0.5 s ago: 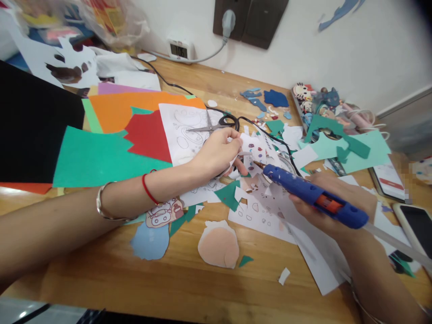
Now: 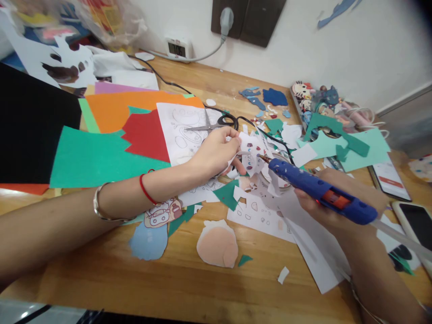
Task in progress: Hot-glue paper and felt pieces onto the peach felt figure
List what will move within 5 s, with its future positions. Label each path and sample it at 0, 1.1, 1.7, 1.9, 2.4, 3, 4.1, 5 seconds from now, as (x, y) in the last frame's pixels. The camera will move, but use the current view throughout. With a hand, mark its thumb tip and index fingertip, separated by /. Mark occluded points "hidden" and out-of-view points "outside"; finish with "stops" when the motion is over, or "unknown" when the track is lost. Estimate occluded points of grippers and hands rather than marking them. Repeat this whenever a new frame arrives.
blue hot glue gun: (320, 189) (317, 187) (312, 187) (316, 186) (320, 183) (402, 146) (301, 165) hidden
white paper scrap with printed eyes: (252, 150) (252, 150) (252, 152) (252, 152) (252, 153) (253, 150) (290, 84) hidden
left hand: (242, 141)/(243, 142) (242, 140)/(244, 142) (242, 140)/(243, 144) (242, 140)/(244, 144) (242, 142)/(245, 142) (242, 138)/(243, 140) (263, 46)/(259, 71) unknown
right hand: (289, 191)/(311, 196) (292, 188)/(313, 197) (288, 189)/(305, 193) (292, 188)/(305, 189) (296, 184)/(305, 182) (327, 175)/(350, 153) (307, 172)/(305, 165) unknown

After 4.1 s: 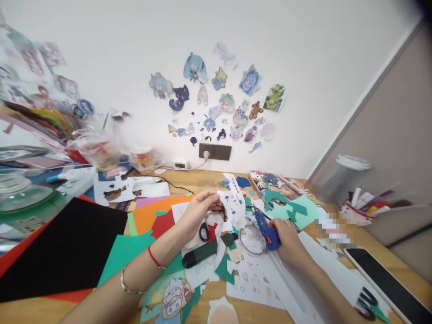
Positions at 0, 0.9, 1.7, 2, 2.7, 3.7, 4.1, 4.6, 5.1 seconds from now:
white paper scrap with printed eyes: (233, 203) (215, 188) (228, 185) (229, 186) (217, 189) (213, 192) (216, 193) (220, 197) (222, 198)
left hand: (220, 194)/(222, 198) (203, 176)/(202, 179) (217, 195)/(222, 187) (230, 198)/(230, 206) (218, 189)/(224, 210) (207, 192)/(218, 220) (209, 195)/(220, 221) (214, 201)/(223, 223) (215, 200)/(224, 220)
right hand: (272, 235)/(269, 230) (224, 189)/(215, 187) (245, 179)/(245, 183) (245, 181)/(243, 182) (243, 197)/(248, 180) (254, 209)/(246, 201) (251, 210)/(244, 201) (257, 199)/(253, 199) (256, 201)/(250, 200)

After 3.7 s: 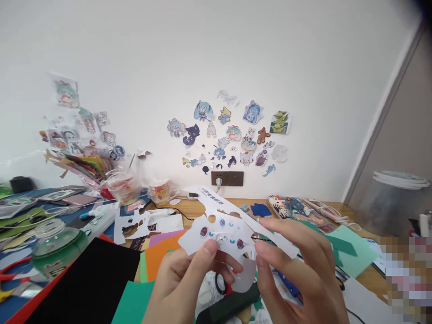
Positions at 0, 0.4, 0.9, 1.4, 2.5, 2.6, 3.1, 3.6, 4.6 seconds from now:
white paper scrap with printed eyes: (221, 236) (224, 236) (230, 241) (232, 241) (229, 240) (231, 241) (229, 242) (250, 269) (242, 247)
left hand: (215, 236)/(230, 272) (217, 239)/(233, 274) (223, 246)/(237, 275) (224, 244)/(238, 271) (226, 235)/(234, 276) (225, 234)/(233, 275) (219, 234)/(221, 277) (240, 257)/(236, 305) (234, 247)/(242, 282)
right hand: (273, 257)/(258, 250) (268, 260)/(257, 248) (273, 244)/(269, 244) (274, 245)/(266, 244) (281, 243)/(286, 262) (288, 228)/(293, 250) (271, 250)/(266, 262) (261, 235)/(249, 233) (278, 211)/(268, 213)

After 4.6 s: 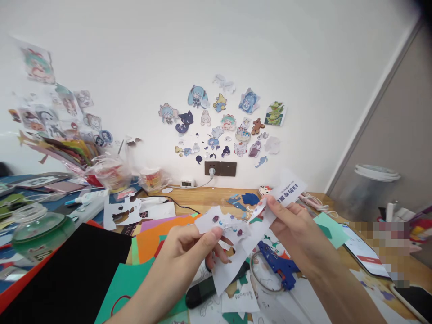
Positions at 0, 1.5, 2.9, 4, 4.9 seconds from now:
white paper scrap with printed eyes: (231, 229) (229, 241) (231, 245) (234, 265) (237, 269)
left hand: (223, 228)/(229, 259) (221, 232)/(217, 259) (196, 208)/(207, 227) (229, 239)/(228, 234) (231, 243)/(229, 238)
right hand: (267, 196)/(257, 198) (240, 238)/(241, 253) (245, 234)/(250, 250) (240, 234)/(239, 254) (240, 234)/(240, 259)

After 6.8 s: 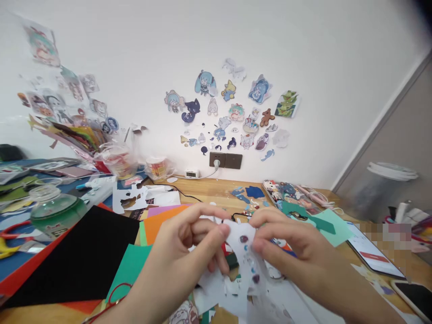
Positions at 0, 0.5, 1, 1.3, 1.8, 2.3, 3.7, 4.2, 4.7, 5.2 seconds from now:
white paper scrap with printed eyes: (247, 261) (268, 228) (278, 214) (270, 214) (266, 218) (264, 224) (259, 223) (252, 223) stops
left hand: (229, 223)/(227, 220) (206, 199)/(208, 203) (236, 221)/(242, 224) (261, 209)/(259, 210) (262, 205)/(259, 206) (254, 209)/(254, 209) (239, 209)/(238, 211) (203, 269)/(197, 277) (167, 312)/outside (171, 280)/(173, 287)
right hand: (253, 243)/(255, 260) (272, 199)/(279, 209) (281, 199)/(282, 202) (274, 196)/(273, 194) (274, 193)/(272, 190) (282, 190)/(279, 193) (341, 178)/(337, 176) (282, 211)/(279, 207) (284, 252)/(272, 249) (275, 259)/(267, 261)

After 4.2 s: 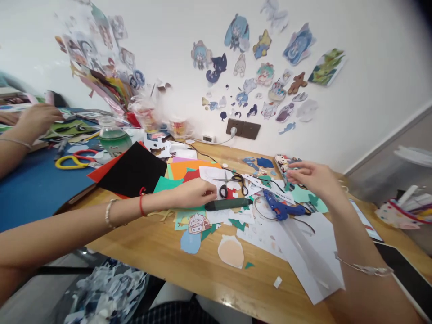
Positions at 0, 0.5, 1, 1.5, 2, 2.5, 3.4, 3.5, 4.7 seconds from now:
small rounded white cutout: hidden hidden hidden hidden (233, 211) (228, 213) (225, 215) (224, 215) (235, 242)
left hand: (216, 197)/(211, 202) (190, 214)/(186, 225) (193, 199)/(194, 204) (212, 193)/(209, 192) (235, 208)/(234, 207) (229, 208)/(227, 212) (227, 209)/(224, 213) (226, 209)/(224, 214) (225, 288)/(236, 279)
right hand: (289, 170)/(287, 168) (283, 197)/(272, 195) (273, 202)/(266, 203) (274, 204)/(267, 205) (239, 213)/(237, 208) (232, 212)/(229, 209) (228, 220)/(226, 213) (228, 221)/(225, 215) (238, 239)/(238, 239)

